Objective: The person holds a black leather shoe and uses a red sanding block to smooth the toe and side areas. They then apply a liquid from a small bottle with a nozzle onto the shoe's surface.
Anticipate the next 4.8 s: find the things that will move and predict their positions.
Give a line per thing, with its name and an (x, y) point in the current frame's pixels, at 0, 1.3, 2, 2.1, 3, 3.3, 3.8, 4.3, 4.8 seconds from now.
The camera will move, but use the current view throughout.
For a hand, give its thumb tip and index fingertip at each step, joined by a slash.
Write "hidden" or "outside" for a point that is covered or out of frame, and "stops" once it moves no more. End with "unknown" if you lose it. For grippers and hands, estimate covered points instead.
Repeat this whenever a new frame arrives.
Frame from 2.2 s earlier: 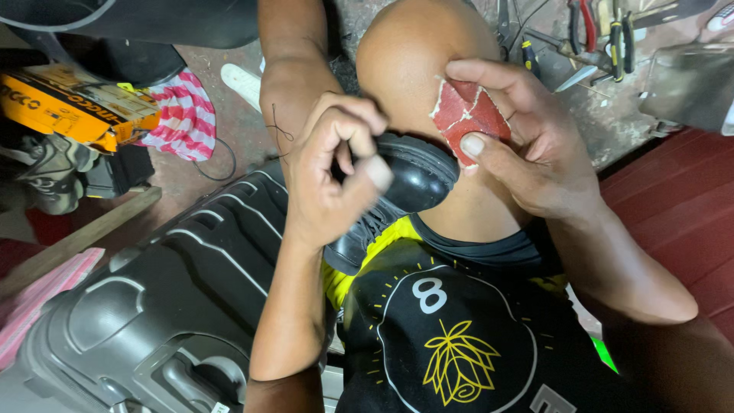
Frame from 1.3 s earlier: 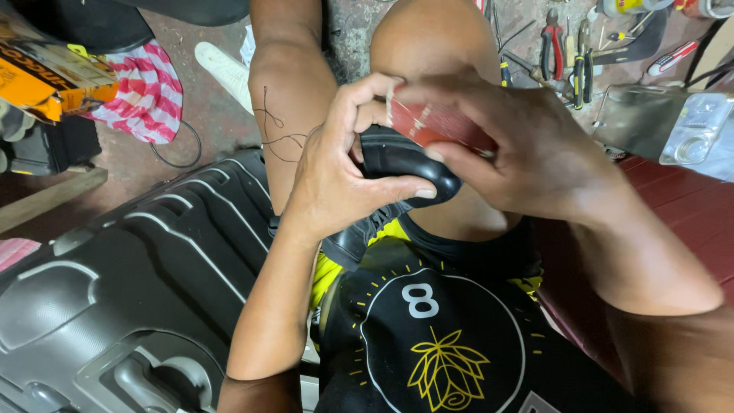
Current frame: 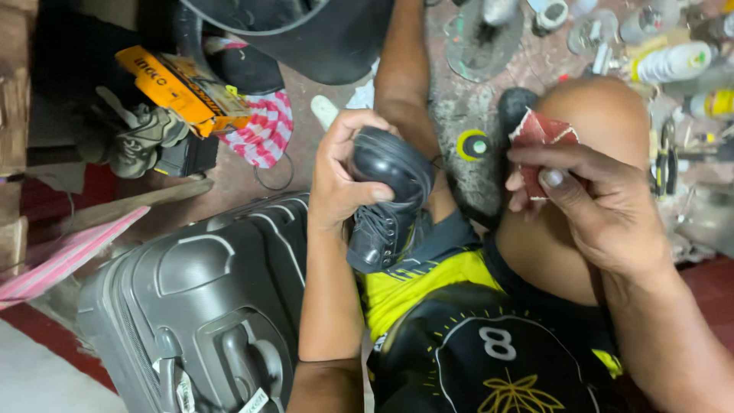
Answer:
black leather shoe: (388, 195) (369, 172) (410, 165) (402, 165) (412, 148) (436, 136) (442, 142) (439, 142) (419, 135)
red folded sandpaper: (542, 143) (424, 114) (479, 119) (474, 124) (594, 180) (553, 166) (548, 170) (559, 120) (535, 150)
left hand: (392, 194)/(381, 122) (284, 157)/(316, 141) (339, 210)/(352, 199) (369, 193)/(379, 182) (463, 195)/(458, 193) (482, 182)/(473, 184) (497, 177)/(481, 196) (518, 199)/(502, 205) (519, 203)/(507, 201)
right hand: (543, 176)/(518, 156) (442, 146)/(410, 131) (462, 168)/(451, 127) (458, 180)/(446, 131) (560, 208)/(589, 155) (543, 192)/(557, 186) (529, 185)/(564, 184) (564, 159)/(587, 132) (521, 178)/(565, 181)

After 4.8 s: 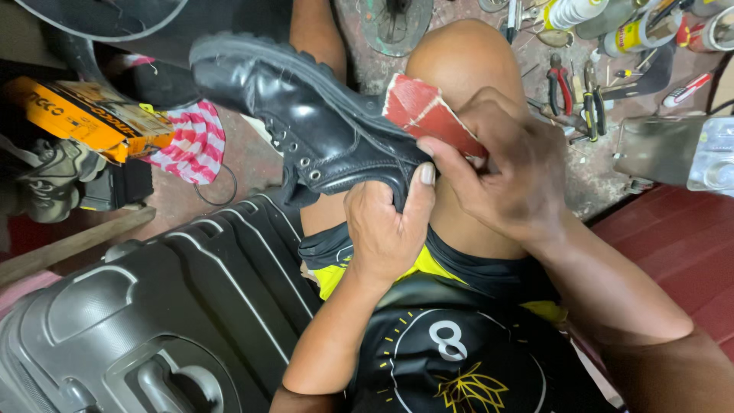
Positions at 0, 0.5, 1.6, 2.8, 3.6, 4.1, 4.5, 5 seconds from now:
black leather shoe: (312, 120) (322, 124) (335, 126) (372, 142) (375, 155) (369, 169) (362, 161) (372, 165)
red folded sandpaper: (430, 115) (453, 136) (477, 56) (450, 115) (443, 112) (422, 120) (406, 131) (412, 127)
left hand: (428, 171)/(419, 172) (419, 164)/(412, 168) (400, 175)/(402, 176) (411, 187)/(409, 146) (402, 188)/(407, 157) (372, 209)/(361, 198) (393, 203)/(382, 193) (370, 194)/(362, 189)
right hand: (425, 146)/(464, 140) (445, 160)/(470, 148) (457, 92)/(464, 69) (468, 147)/(465, 125) (454, 140)/(451, 125) (431, 145)/(432, 136) (412, 154)/(420, 149) (422, 152)/(430, 145)

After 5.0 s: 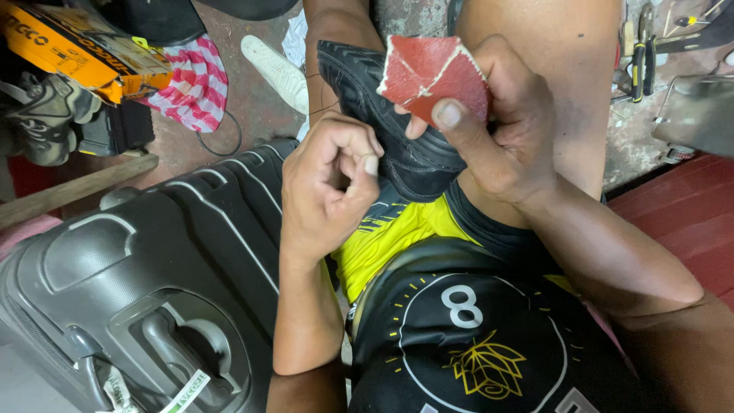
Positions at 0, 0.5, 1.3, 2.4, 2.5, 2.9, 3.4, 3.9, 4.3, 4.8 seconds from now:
black leather shoe: (384, 120) (374, 119) (365, 120) (365, 119) (367, 114) (402, 115) (389, 89) (389, 144) (373, 147) (370, 144)
red folded sandpaper: (434, 76) (417, 85) (417, 91) (418, 86) (415, 79) (465, 36) outside (450, 29) (401, 76) (396, 83)
left hand: (380, 156)/(371, 150) (402, 164)/(389, 154) (386, 160)/(374, 158) (398, 161)/(386, 150) (397, 156)/(384, 147) (362, 164)/(360, 166) (386, 135)/(379, 133) (326, 132)/(337, 121) (346, 133)/(351, 109) (348, 126)/(357, 100)
right hand: (444, 105)/(453, 99) (424, 111)/(433, 110) (421, 115)/(436, 106) (424, 114)/(436, 102) (421, 106)/(433, 97) (469, 61)/(459, 52) outside (432, 69)/(434, 25) (393, 115)/(406, 84) (387, 114)/(394, 109)

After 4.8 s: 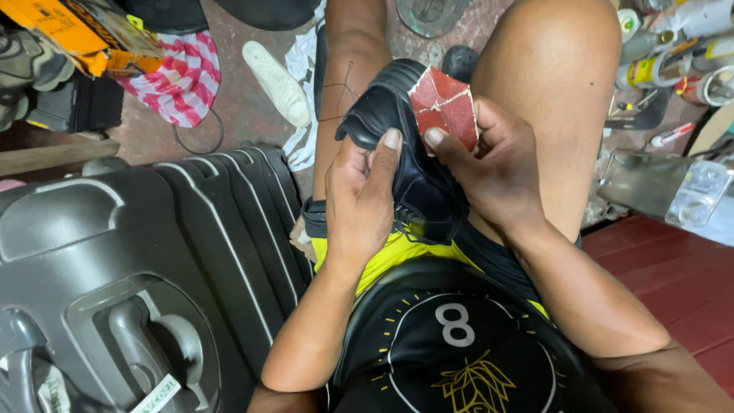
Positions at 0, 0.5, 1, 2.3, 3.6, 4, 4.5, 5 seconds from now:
black leather shoe: (411, 158) (411, 157) (407, 148) (418, 167) (428, 174) stops
red folded sandpaper: (443, 108) (447, 109) (456, 99) (480, 56) (456, 119) (478, 85) (448, 99) (448, 82)
left hand: (395, 138)/(404, 115) (403, 136)/(410, 113) (382, 129)/(396, 108) (392, 146)/(402, 122) (412, 150)/(421, 152) (396, 138)/(409, 126) (404, 135)/(415, 121) (401, 132)/(416, 118)
right hand: (429, 135)/(434, 131) (431, 125)/(447, 125) (444, 136)/(448, 131) (466, 97)/(468, 87) (445, 145)/(459, 142) (464, 112)/(470, 109) (442, 128)/(449, 121) (441, 114)/(452, 108)

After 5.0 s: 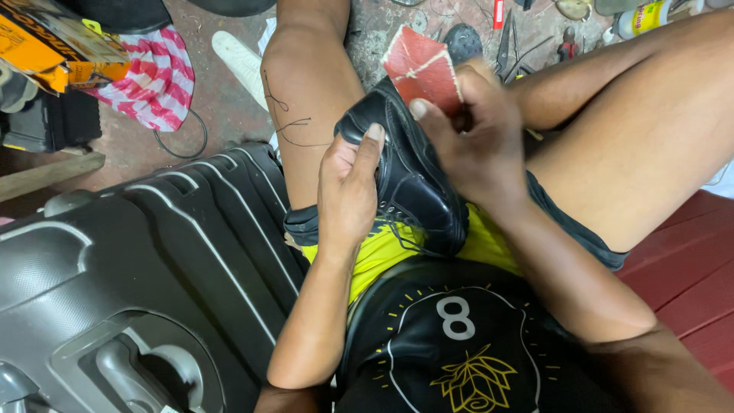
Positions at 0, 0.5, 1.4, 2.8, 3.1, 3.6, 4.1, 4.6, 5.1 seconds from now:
black leather shoe: (407, 170) (408, 168) (417, 165) (430, 156) (433, 168) (439, 161) (438, 152) (431, 152) (427, 156)
red folded sandpaper: (422, 71) (440, 135) (465, 84) (473, 121) (488, 105) (503, 128) (484, 104) (477, 118) (465, 98)
left hand: (377, 130)/(393, 112) (390, 132)/(398, 116) (396, 145)/(401, 121) (429, 165)/(426, 154) (442, 177)/(432, 168) (448, 178)/(438, 164) (435, 154)/(426, 153) (427, 150)/(422, 145) (421, 143)/(420, 139)
right hand: (418, 107)/(429, 100) (432, 165)/(439, 161) (450, 123)/(452, 122) (464, 152)/(462, 137) (465, 128)/(483, 104) (479, 152)/(483, 116) (460, 132)/(468, 109) (457, 133)/(473, 110) (445, 122)/(450, 96)

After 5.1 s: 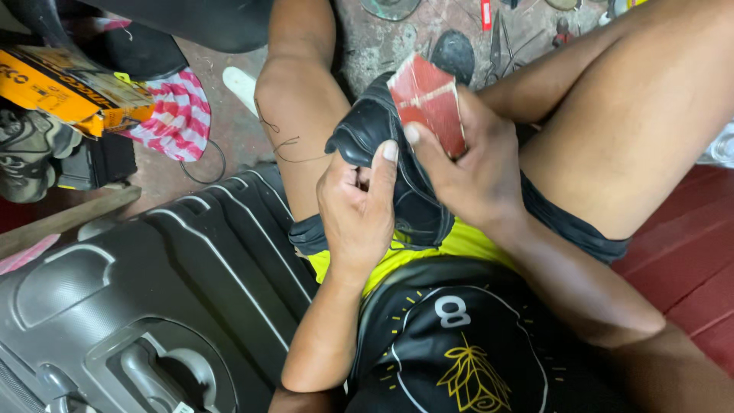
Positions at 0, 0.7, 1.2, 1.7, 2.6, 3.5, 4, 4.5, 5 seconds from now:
black leather shoe: (399, 161) (406, 160) (400, 160) (388, 143) (356, 130) (367, 128) (382, 124) (373, 115) (375, 126)
red folded sandpaper: (427, 103) (443, 37) (430, 102) (458, 104) (529, 24) (435, 203) stops
left hand: (391, 149)/(392, 146) (401, 156)/(397, 149) (403, 155)/(396, 154) (421, 169)/(408, 154) (303, 111)/(308, 69) (355, 150)/(357, 128) (313, 134)/(343, 124) (316, 141)/(345, 131) (324, 155)/(350, 141)
right hand: (410, 128)/(413, 104) (427, 63)/(431, 43) (415, 124)/(427, 110) (438, 133)/(439, 103) (521, 46)/(507, 24) (474, 91)/(410, 142) (462, 96)/(443, 122) (434, 104)/(450, 72) (416, 109)/(411, 102)

